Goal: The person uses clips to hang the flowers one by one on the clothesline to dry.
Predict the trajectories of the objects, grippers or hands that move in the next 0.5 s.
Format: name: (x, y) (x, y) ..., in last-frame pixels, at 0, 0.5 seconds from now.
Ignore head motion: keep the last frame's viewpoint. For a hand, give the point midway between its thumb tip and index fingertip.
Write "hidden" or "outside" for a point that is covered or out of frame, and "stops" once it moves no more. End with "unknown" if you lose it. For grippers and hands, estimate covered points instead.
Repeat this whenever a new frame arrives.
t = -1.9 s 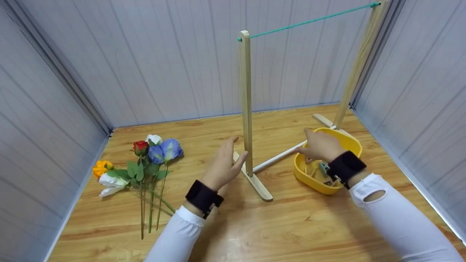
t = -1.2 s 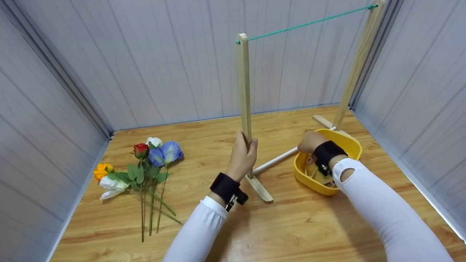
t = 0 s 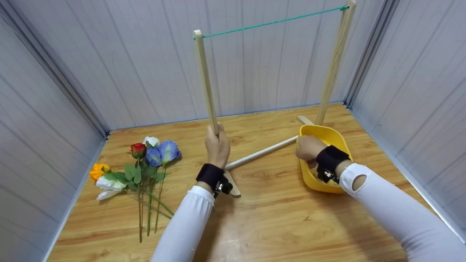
wooden clothesline rack with green string: (269, 149) (259, 150)
yellow plastic tub: (325, 159) (331, 151)
left hand: (218, 127) (201, 127)

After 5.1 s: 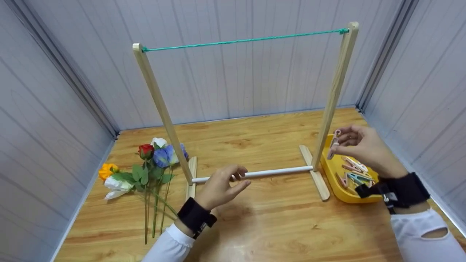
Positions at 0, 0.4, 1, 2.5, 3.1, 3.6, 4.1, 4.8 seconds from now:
pale beige clothespin: (334, 145) (301, 161) (276, 178) (277, 177) (281, 178) (282, 180) stops
left hand: (247, 177) (263, 178) (269, 184) (224, 177) (158, 183) (147, 193) (146, 198) (150, 185)
right hand: (330, 140) (302, 160) (278, 179) (279, 180) (285, 181) (286, 183) stops

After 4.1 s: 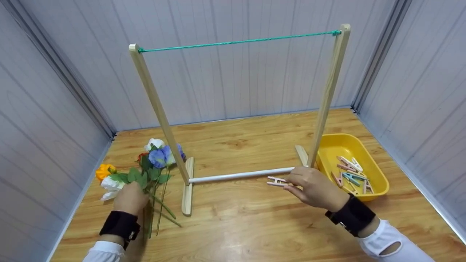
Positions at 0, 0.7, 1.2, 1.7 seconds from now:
red rose: (143, 177) (145, 173) (144, 164) (146, 155)
pale beige clothespin: (278, 181) (277, 182) (277, 175) (269, 154)
left hand: (143, 198) (147, 185) (148, 167) (139, 146)
right hand: (281, 184) (281, 185) (281, 178) (275, 157)

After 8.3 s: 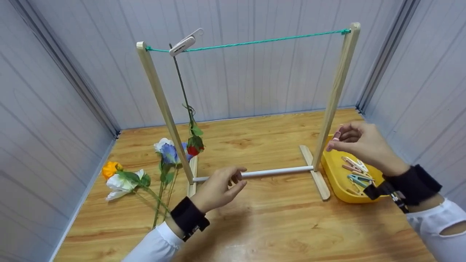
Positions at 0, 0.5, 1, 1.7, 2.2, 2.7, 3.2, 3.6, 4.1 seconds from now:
pink clothespin: (334, 140) (291, 168) (273, 177) (265, 190) (275, 185) (275, 188) (275, 188) (275, 186) (273, 167)
left hand: (245, 175) (264, 176) (266, 183) (255, 189) (194, 192) (164, 204) (162, 192) (162, 177) (158, 148)
right hand: (329, 140) (288, 170) (273, 177) (269, 191) (279, 189) (279, 192) (279, 192) (279, 190) (278, 171)

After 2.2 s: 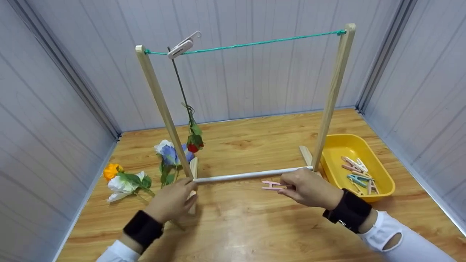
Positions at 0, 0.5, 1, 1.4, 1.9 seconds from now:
pink clothespin: (274, 186) (274, 189) (274, 188) (274, 186) (272, 167)
left hand: (194, 193) (165, 205) (163, 193) (162, 179) (158, 149)
right hand: (278, 189) (278, 192) (279, 192) (279, 190) (277, 171)

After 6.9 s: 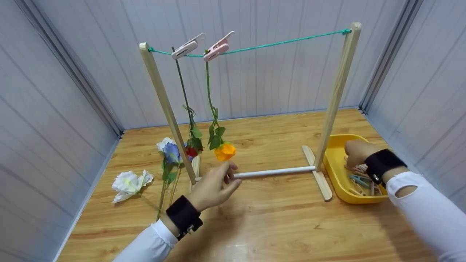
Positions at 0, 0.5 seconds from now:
left hand: (237, 174) (237, 184)

